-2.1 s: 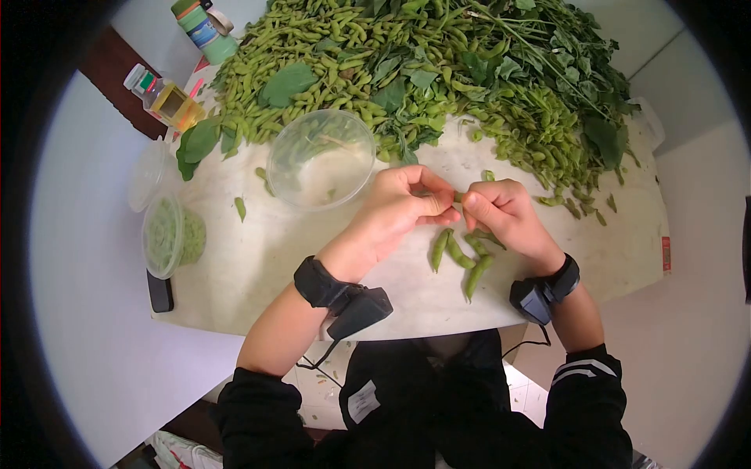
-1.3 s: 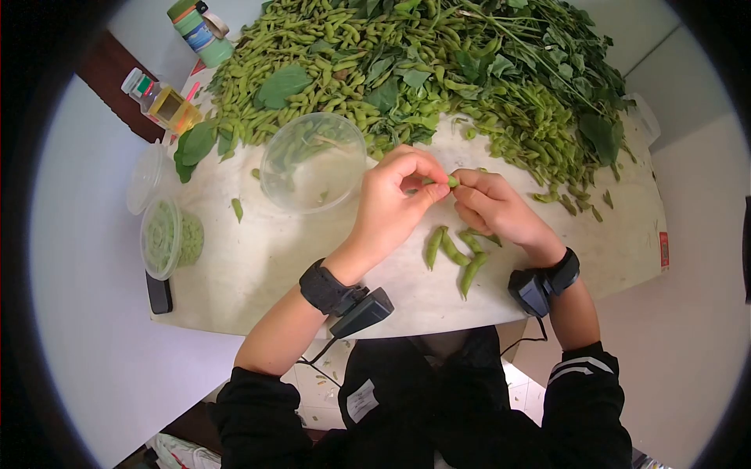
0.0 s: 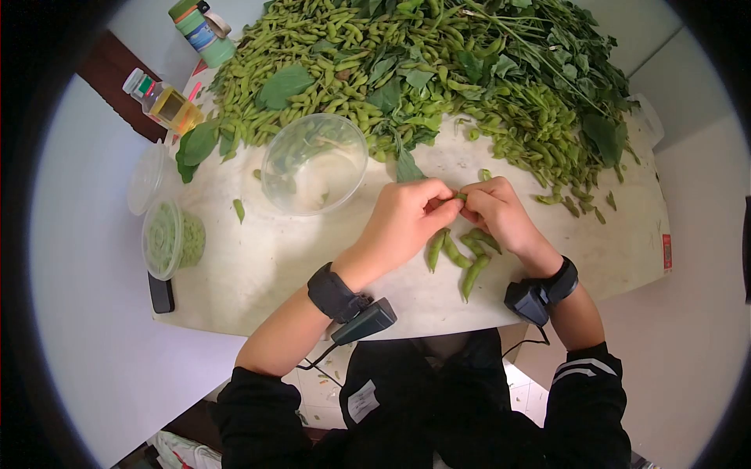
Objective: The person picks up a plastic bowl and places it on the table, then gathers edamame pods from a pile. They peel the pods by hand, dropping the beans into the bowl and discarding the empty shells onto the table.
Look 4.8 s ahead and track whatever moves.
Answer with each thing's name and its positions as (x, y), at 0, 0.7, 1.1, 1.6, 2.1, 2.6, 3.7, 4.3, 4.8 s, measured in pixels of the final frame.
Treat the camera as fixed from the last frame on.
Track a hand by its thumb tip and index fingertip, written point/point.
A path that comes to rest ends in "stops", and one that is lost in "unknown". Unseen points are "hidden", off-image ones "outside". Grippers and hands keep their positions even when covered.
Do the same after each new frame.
green edamame pod: (461, 197) (462, 190) (459, 185) (454, 185) (451, 176) (448, 192) (460, 200) (457, 178) (454, 184)
handful of shelled edamame beans: hidden hidden hidden hidden (501, 190) hidden hidden (490, 186) (480, 198)
left hand: (452, 208)/(447, 206) (451, 186)/(459, 197) (447, 173)/(451, 190) (444, 171)/(451, 195) (439, 169)/(445, 184) (446, 177)/(446, 196) (449, 178)/(453, 191) (443, 171)/(448, 172) (447, 182)/(449, 183)
right hand: (468, 200)/(483, 220) (471, 199)/(477, 220) (464, 192)/(466, 216) (465, 201)/(471, 218) (468, 180)/(468, 169) (457, 185)/(455, 183) (466, 168)/(449, 194) (461, 181)/(460, 196) (455, 195)/(460, 198)

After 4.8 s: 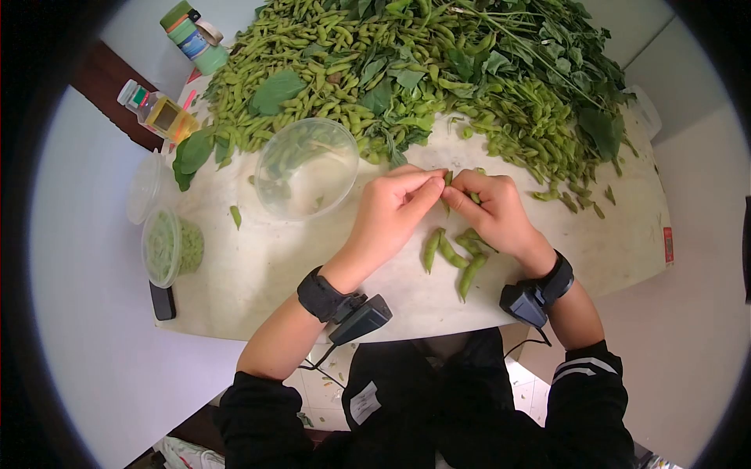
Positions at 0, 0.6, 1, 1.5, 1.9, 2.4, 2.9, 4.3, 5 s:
green edamame pod: (447, 184) (442, 211) (445, 189) (444, 188) (431, 193) (439, 203) (434, 213) (448, 225) (447, 217)
handful of shelled edamame beans: (474, 197) (476, 205) (486, 191) (497, 193) (506, 194) (494, 192) (481, 191) (484, 204) (484, 197)
left hand: (440, 182)/(442, 183) (442, 188)/(440, 190) (431, 176)/(439, 192) (425, 171)/(436, 190) (423, 168)/(435, 176) (439, 182)/(440, 194) (429, 167)/(443, 185) (438, 170)/(439, 198) (444, 181)/(448, 192)
right hand: (448, 195)/(453, 198) (448, 208)/(448, 208) (456, 191)/(455, 204) (473, 158)/(465, 179) (486, 151)/(465, 144) (460, 176)/(465, 186) (445, 196)/(447, 183) (454, 201)/(451, 207) (454, 191)/(458, 199)

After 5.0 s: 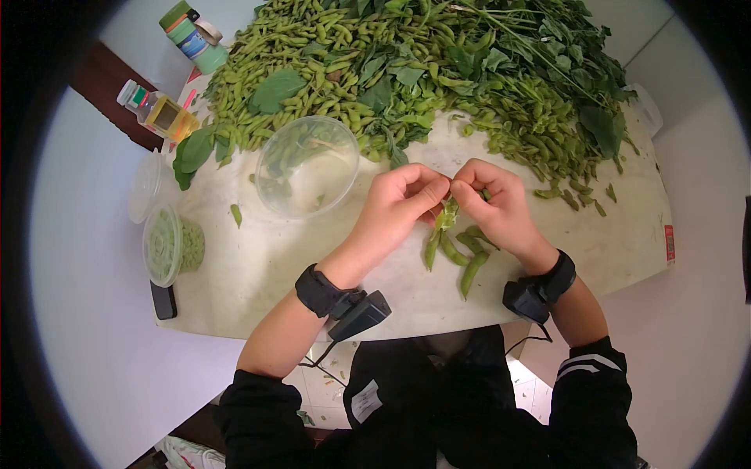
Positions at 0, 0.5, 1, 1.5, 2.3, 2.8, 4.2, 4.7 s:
green edamame pod: (452, 252) (452, 252) (452, 252) (452, 252) hidden hidden (439, 181) (439, 176)
handful of shelled edamame beans: (485, 195) (481, 199) (478, 203) (426, 190) (312, 169) (306, 198) stops
left hand: (444, 179)/(449, 189) (419, 160)/(433, 180) (459, 197)/(467, 186) (450, 232)/(449, 211) (445, 235)/(444, 224) (454, 218)/(444, 206) (448, 193)/(441, 167) (418, 187)/(433, 169)
right hand: (454, 188)/(458, 196) (545, 138)/(527, 124) (474, 148)/(465, 204) (497, 134)/(500, 172) (250, 126)/(266, 123) (324, 110)/(313, 105) (454, 164)/(467, 190) (452, 172)/(457, 198)

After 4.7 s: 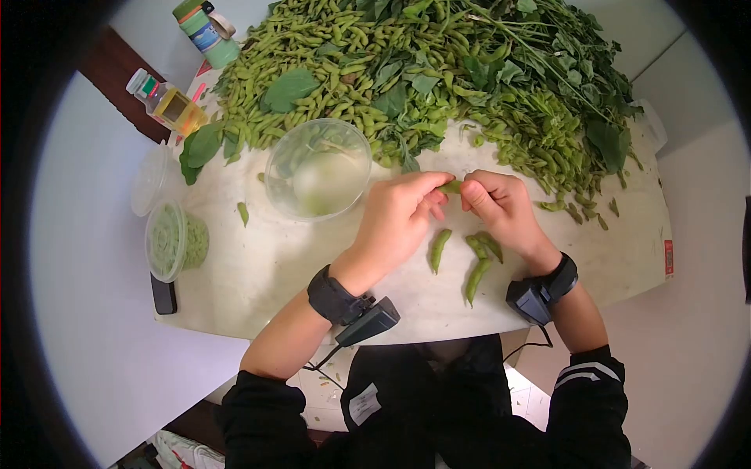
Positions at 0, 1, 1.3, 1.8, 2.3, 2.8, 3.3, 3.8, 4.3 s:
green edamame pod: (452, 186) (442, 193) (448, 197) (456, 216) (461, 199) (433, 183) (446, 192) (453, 194) (458, 187)
left hand: (431, 195)/(446, 178) (452, 195)/(451, 183) (448, 205)/(448, 200) (453, 212)/(454, 222) (460, 202)/(463, 200) (437, 174)/(434, 172) (444, 180)/(457, 168) (451, 180)/(461, 161) (453, 192)/(461, 199)
right hand: (465, 183)/(468, 208) (462, 181)/(464, 208) (456, 191)/(458, 215) (461, 197)/(459, 227) (476, 174)/(472, 207) (459, 207)/(467, 221) (564, 138)/(538, 129) (479, 173)/(463, 168) (468, 185)/(467, 180)

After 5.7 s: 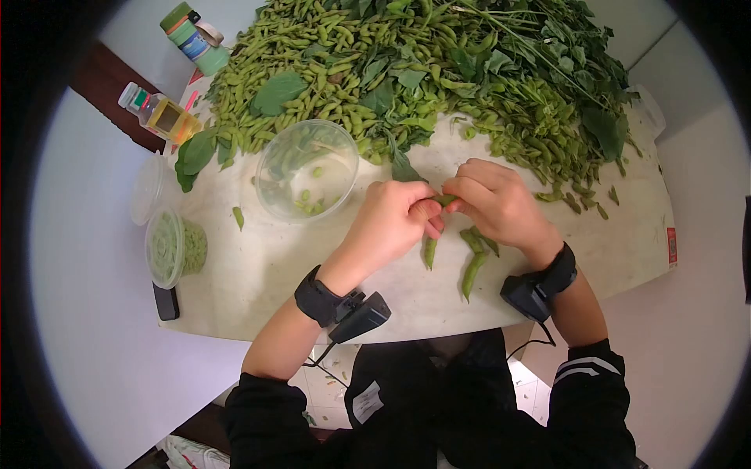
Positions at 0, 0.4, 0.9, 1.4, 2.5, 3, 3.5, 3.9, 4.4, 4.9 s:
green edamame pod: (445, 200) (441, 198) (444, 202) (450, 186) (449, 192) (451, 201) (456, 198) (450, 189) (446, 182) (441, 196)
left hand: (431, 204)/(440, 212) (431, 201)/(431, 211) (437, 207)/(434, 209) (451, 200)/(438, 205) (441, 198)/(429, 201) (445, 208)/(432, 205) (450, 204)/(436, 206) (441, 191)/(434, 202) (436, 183)/(441, 184) (441, 180)/(447, 175)
right hand: (454, 210)/(455, 191) (451, 207)/(450, 188) (454, 205)/(456, 194) (453, 183)/(460, 178) (451, 179)/(460, 198) (454, 186)/(456, 196) (459, 175)/(454, 199) (460, 174)/(454, 196) (452, 174)/(453, 193) (444, 194)/(448, 203)

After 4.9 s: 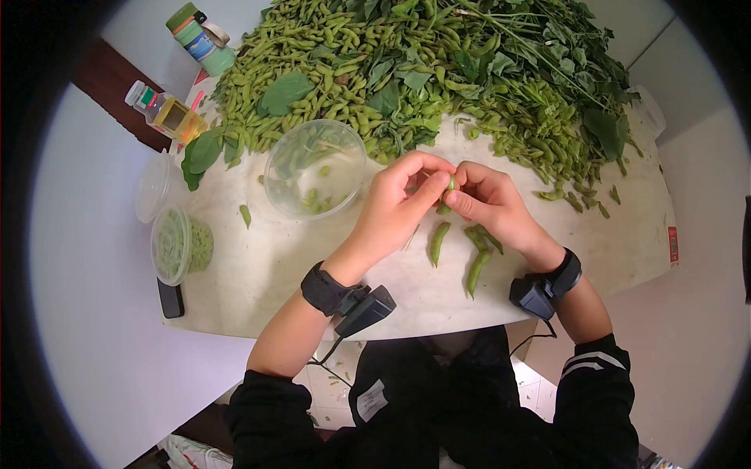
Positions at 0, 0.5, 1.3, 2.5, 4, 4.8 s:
green edamame pod: (447, 193) (453, 171) (450, 170) (444, 174) (440, 166) (457, 180)
left hand: (447, 178)/(452, 173) (452, 188)/(448, 185) (449, 191)/(451, 186) (445, 181)/(447, 185) (435, 168)/(438, 181) (449, 183)/(444, 169)
right hand: (450, 191)/(453, 200) (457, 173)/(457, 179) (459, 175)/(456, 170) (452, 185)/(451, 175) (462, 181)/(471, 171) (460, 180)/(461, 196)

